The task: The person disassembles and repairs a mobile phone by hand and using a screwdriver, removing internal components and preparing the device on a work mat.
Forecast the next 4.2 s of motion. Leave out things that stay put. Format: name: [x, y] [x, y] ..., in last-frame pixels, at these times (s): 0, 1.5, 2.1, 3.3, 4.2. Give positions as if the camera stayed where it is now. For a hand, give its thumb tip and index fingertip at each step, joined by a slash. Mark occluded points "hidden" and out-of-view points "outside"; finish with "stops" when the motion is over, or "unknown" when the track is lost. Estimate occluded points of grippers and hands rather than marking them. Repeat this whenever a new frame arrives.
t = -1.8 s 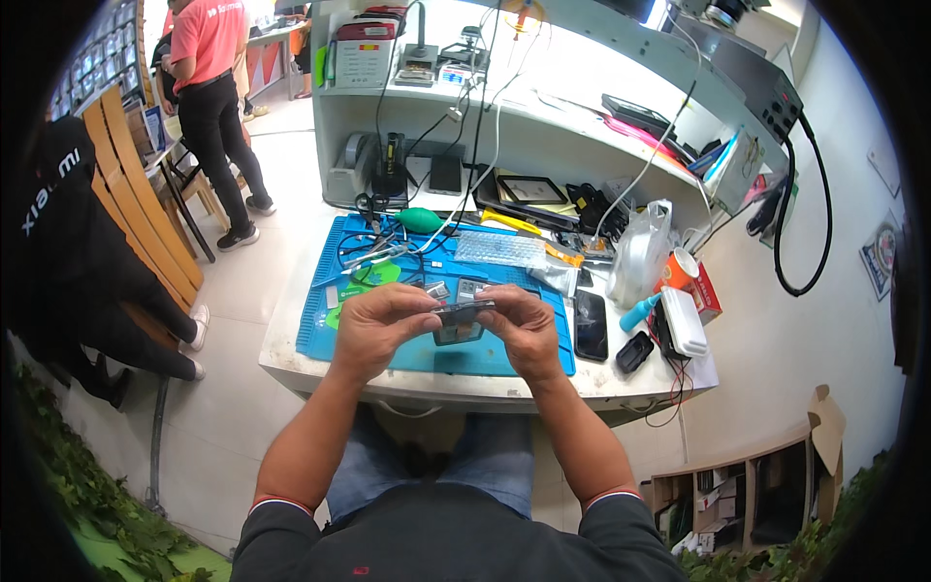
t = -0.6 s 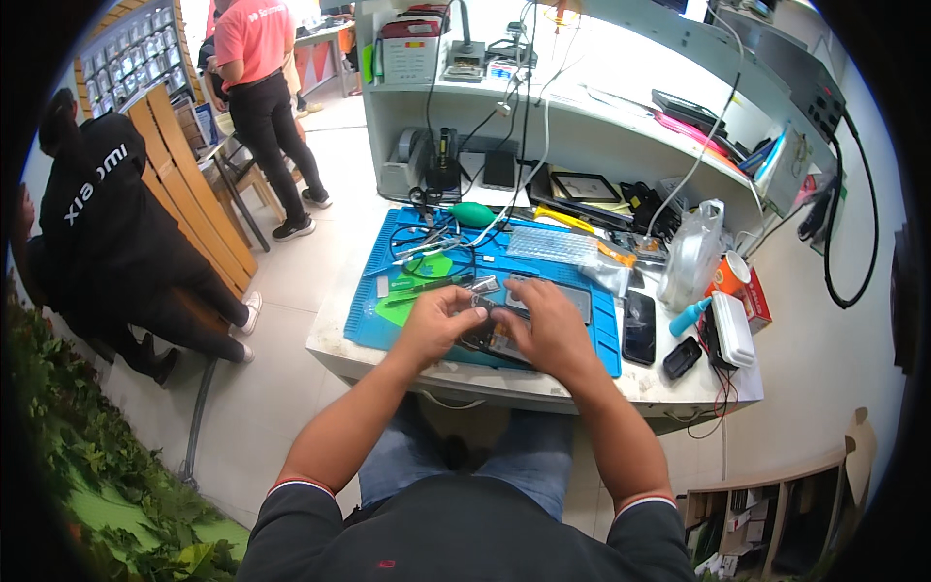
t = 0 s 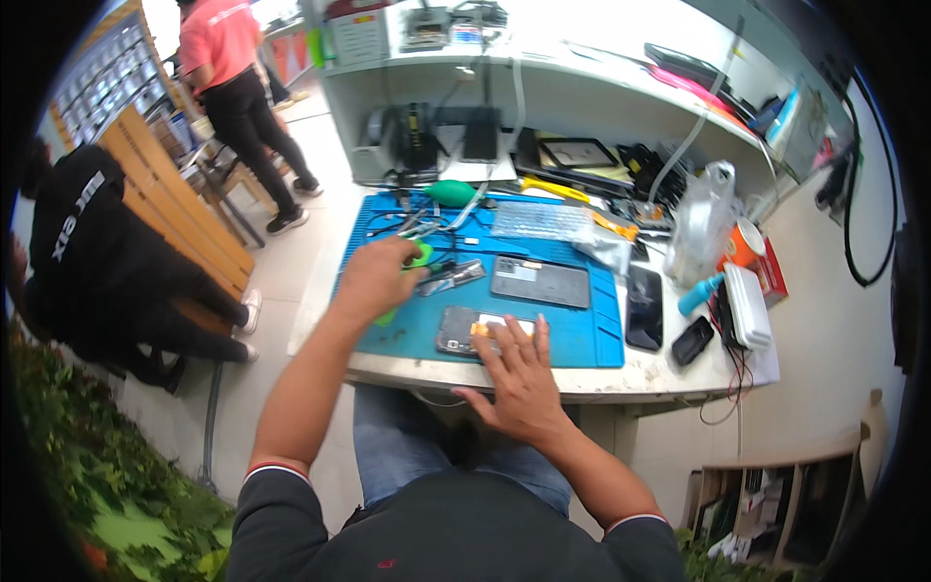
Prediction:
opened smartphone with exposed battery and orange flex cable: [486, 333] [486, 336] [475, 334] [464, 334] [463, 336]
black and green precision screwdriver: hidden [407, 252] [404, 274] [399, 278] [393, 302]
left hand: [425, 281]/[416, 265] [427, 257]/[384, 206] [416, 280]/[370, 231] [412, 284]/[365, 236] [405, 309]/[366, 260]
right hand: [459, 391]/[478, 336] [450, 397]/[483, 328] [450, 365]/[477, 312] [442, 362]/[454, 307] [446, 365]/[451, 305]

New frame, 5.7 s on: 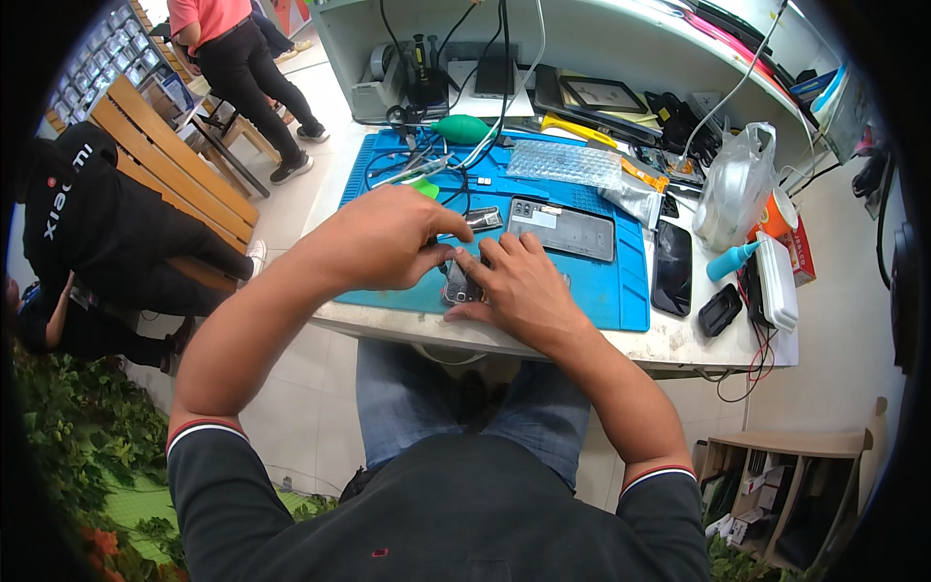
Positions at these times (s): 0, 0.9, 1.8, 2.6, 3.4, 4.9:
opened smartphone with exposed battery and orange flex cable: [471, 288] [478, 284] [481, 286] [481, 286] [496, 284] [502, 285]
black and green precision screwdriver: [438, 256] [413, 213] [423, 214] stops
left hand: [439, 263]/[468, 246] [422, 213]/[376, 154] [437, 218]/[403, 162] [440, 193]/[410, 156] [442, 197]/[408, 158] [440, 207]/[402, 160]
right hand: [453, 320]/[466, 254] [456, 321]/[464, 252] [454, 326]/[470, 252] [455, 322]/[469, 253] [492, 309]/[482, 244] [512, 326]/[535, 250]

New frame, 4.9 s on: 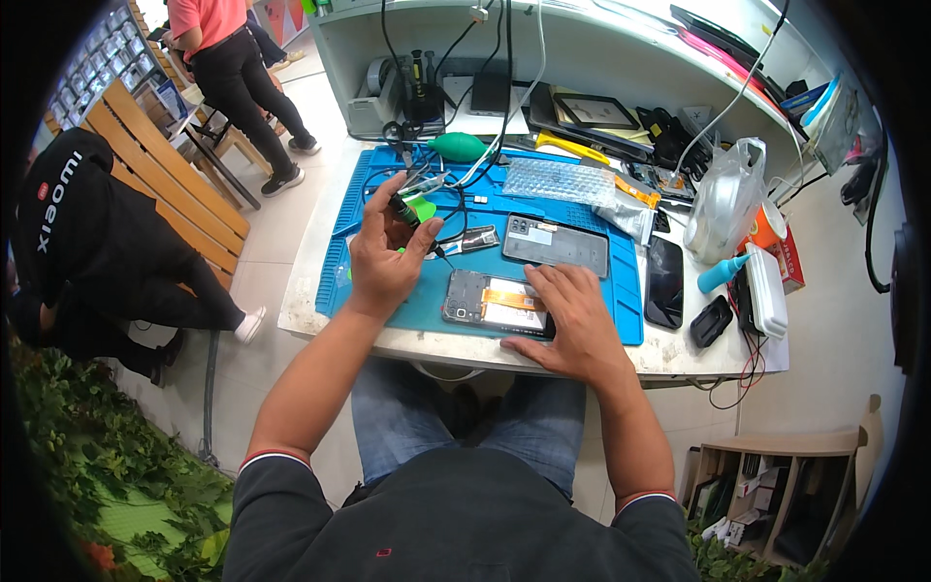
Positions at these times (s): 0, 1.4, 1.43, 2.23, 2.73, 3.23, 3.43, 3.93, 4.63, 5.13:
black and green precision screwdriver: [417, 227] [421, 233] [422, 233] [443, 235] [444, 245] [447, 249] [449, 250] [420, 245] [549, 225] [524, 232]
left hand: [438, 225]/[400, 178] [445, 239]/[413, 188] [446, 239]/[414, 188] [460, 259]/[464, 221] [444, 243]/[464, 226] [448, 239]/[479, 224] [450, 238]/[485, 221] [433, 254]/[428, 191] [557, 239]/[557, 166] [547, 234]/[517, 182]
right hand: [509, 342]/[531, 268] [543, 341]/[571, 272] [543, 341]/[571, 272] [543, 341]/[569, 271] [542, 341]/[567, 273] [544, 335]/[564, 283] [544, 334]/[566, 286] [543, 331]/[558, 294] stops

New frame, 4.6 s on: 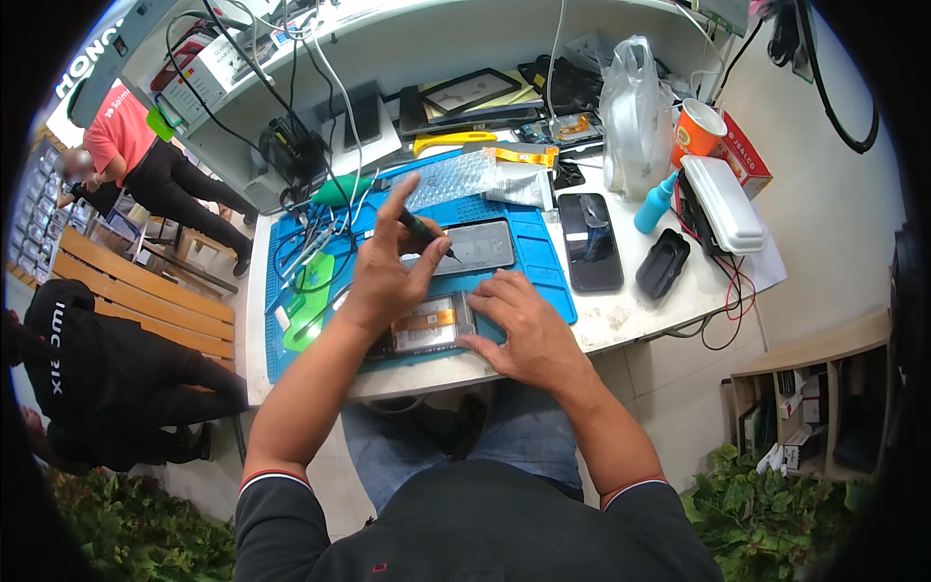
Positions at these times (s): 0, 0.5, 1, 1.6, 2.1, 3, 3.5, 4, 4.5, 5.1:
black and green precision screwdriver: [428, 236] [420, 248] [421, 250] [436, 261] [432, 259] [454, 264] [457, 273] [455, 272] [460, 262] [441, 219]
left hand: [445, 245]/[409, 176] [438, 243]/[400, 201] [439, 245]/[403, 204] [452, 277]/[435, 214] [448, 278]/[433, 212] [472, 284]/[477, 231] [450, 268]/[475, 255] [457, 271]/[485, 253] [461, 268]/[509, 239] [457, 236]/[429, 170]
right hand: [465, 340]/[473, 302] [464, 340]/[473, 302] [463, 340]/[473, 302] [464, 339]/[473, 301] [464, 340]/[472, 301] [465, 339]/[473, 301] [466, 339]/[475, 306] [466, 340]/[475, 306] [474, 342]/[476, 323] [476, 347]/[481, 343]

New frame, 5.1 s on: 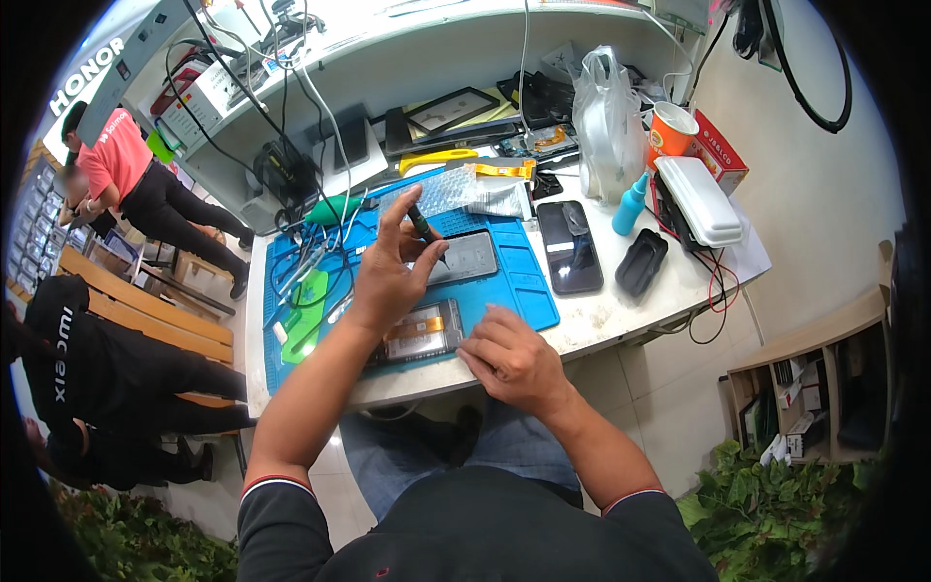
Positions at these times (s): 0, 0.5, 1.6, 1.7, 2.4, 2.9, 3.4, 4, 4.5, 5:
opened smartphone with exposed battery and orange flex cable: [410, 333] [415, 335] [423, 337] [426, 339] [448, 350] [449, 342] [451, 345] [429, 338] [410, 332] [412, 332]
black and green precision screwdriver: [426, 233] [413, 258] [425, 284] [423, 284] [441, 311] [456, 334] [449, 322] [440, 309] [429, 219] [414, 237]
left hand: [442, 249]/[413, 187] [435, 268]/[402, 216] [448, 299]/[416, 241] [448, 304]/[413, 241] [447, 352]/[455, 339] [452, 336]/[474, 319] [459, 337]/[481, 322] [454, 337]/[479, 280] [444, 230]/[413, 167] [434, 240]/[394, 181]

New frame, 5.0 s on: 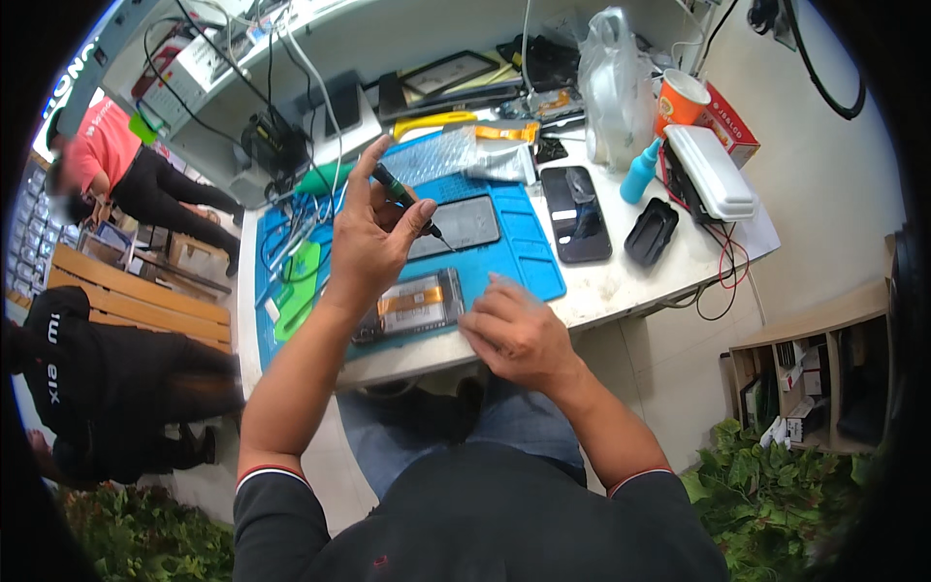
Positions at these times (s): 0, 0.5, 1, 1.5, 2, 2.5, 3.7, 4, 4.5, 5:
opened smartphone with exposed battery and orange flex cable: [409, 306] [413, 311] [415, 312] [417, 315] [434, 303] [435, 319] [444, 315] stops
black and green precision screwdriver: [410, 205] [411, 257] [412, 258] [406, 263] hidden hidden [432, 286] hidden hidden hidden
left hand: [432, 207]/[388, 146] [444, 261]/[412, 216] [444, 261]/[412, 219] [438, 263]/[401, 220] [428, 326]/[430, 310] [429, 319]/[464, 291] [455, 284]/[442, 275] [446, 312]/[459, 297] [436, 315]/[471, 294] [449, 313]/[466, 293]

